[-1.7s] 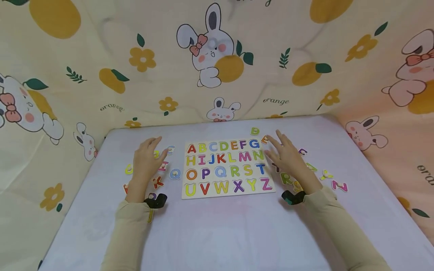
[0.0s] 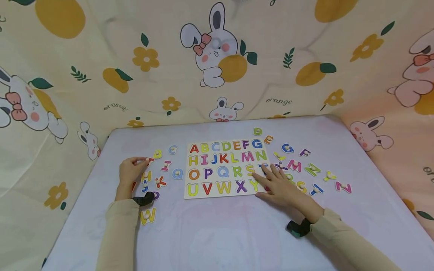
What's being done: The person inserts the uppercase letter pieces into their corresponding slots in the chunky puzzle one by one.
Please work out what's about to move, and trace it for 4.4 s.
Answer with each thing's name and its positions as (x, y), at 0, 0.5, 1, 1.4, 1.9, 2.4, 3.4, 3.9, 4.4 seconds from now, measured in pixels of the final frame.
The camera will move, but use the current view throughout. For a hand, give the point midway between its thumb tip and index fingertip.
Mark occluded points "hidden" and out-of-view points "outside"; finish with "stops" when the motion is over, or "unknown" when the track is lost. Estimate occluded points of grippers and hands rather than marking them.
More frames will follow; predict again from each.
red letter A piece: (147, 161) (148, 161) (151, 157) (161, 154) (178, 150) (194, 149) stops
left hand: (151, 160) (151, 160) (153, 156) (164, 153) (182, 149) (196, 148) (197, 147) (180, 147) (164, 151)

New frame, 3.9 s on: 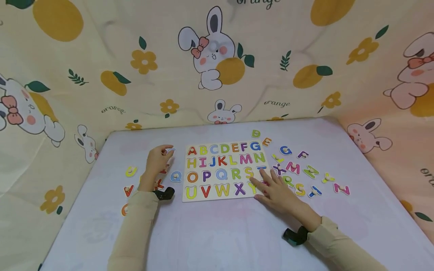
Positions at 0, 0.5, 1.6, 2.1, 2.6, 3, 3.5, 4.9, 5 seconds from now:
yellow letter B piece: (156, 156) (156, 156) (156, 156) (160, 155) (175, 153) (189, 151) (200, 152) (203, 150) (203, 150)
left hand: (178, 149) (162, 154) (159, 156) (162, 153) (179, 151) (192, 151) (202, 151) (206, 150) (205, 149)

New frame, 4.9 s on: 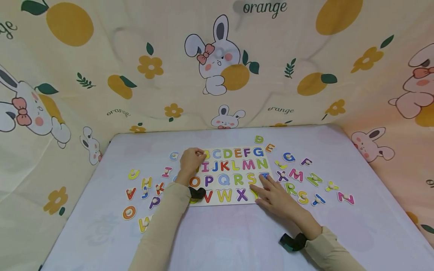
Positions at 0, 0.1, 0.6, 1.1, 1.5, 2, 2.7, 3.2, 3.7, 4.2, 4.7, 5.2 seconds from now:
light blue letter C piece: (174, 157) (174, 157) (174, 157) (174, 157) (174, 156) (177, 156) (193, 155) (208, 155) (218, 154) stops
left hand: (209, 154) (208, 154) (193, 150) (180, 152) (178, 154) (181, 155) (198, 152) (213, 153) (220, 152) (221, 153) (221, 154) (216, 158)

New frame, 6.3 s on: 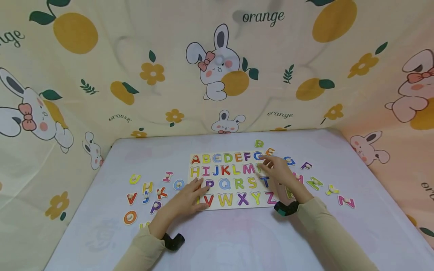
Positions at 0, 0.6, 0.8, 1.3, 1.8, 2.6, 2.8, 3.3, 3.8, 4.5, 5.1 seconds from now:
green letter D piece: (259, 144) (259, 144) (259, 144) (259, 143) (259, 143) (260, 144) (255, 144) (241, 151) (230, 158) stops
right hand: (263, 162) (267, 144) (267, 144) (265, 144) (264, 143) (265, 143) (261, 143) (246, 150) (236, 156) (232, 157) (243, 154)

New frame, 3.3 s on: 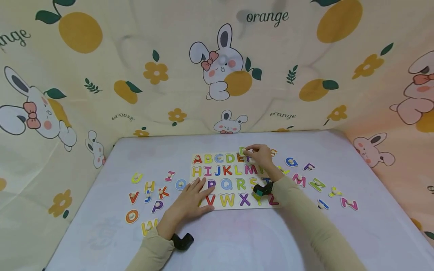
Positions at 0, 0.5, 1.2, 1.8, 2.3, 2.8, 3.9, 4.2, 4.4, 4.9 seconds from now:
green letter D piece: (243, 151) (232, 158) stops
orange letter E piece: (273, 152) (273, 152) (273, 152) (273, 152) (273, 153) (273, 153) (272, 153) (272, 152) (272, 152) (261, 153)
right hand: (249, 150) (238, 156) (234, 157) (245, 154) (262, 151) (275, 152) (277, 152) (276, 151) (276, 150) (265, 151)

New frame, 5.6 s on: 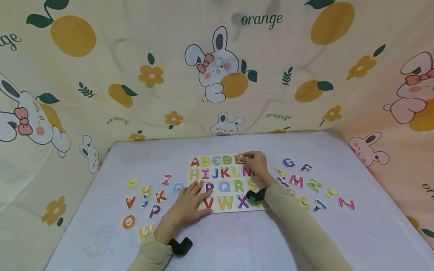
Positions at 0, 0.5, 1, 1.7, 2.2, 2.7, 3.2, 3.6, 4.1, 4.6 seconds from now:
purple letter F piece: (306, 168) (306, 168) (306, 168) (306, 168) (306, 168) (306, 168) (306, 168) (306, 167) (299, 164) (277, 161)
right hand: (246, 156) (241, 158) (242, 158) (262, 154) (286, 160) (305, 165) (310, 166) (312, 168) (304, 164) (283, 161)

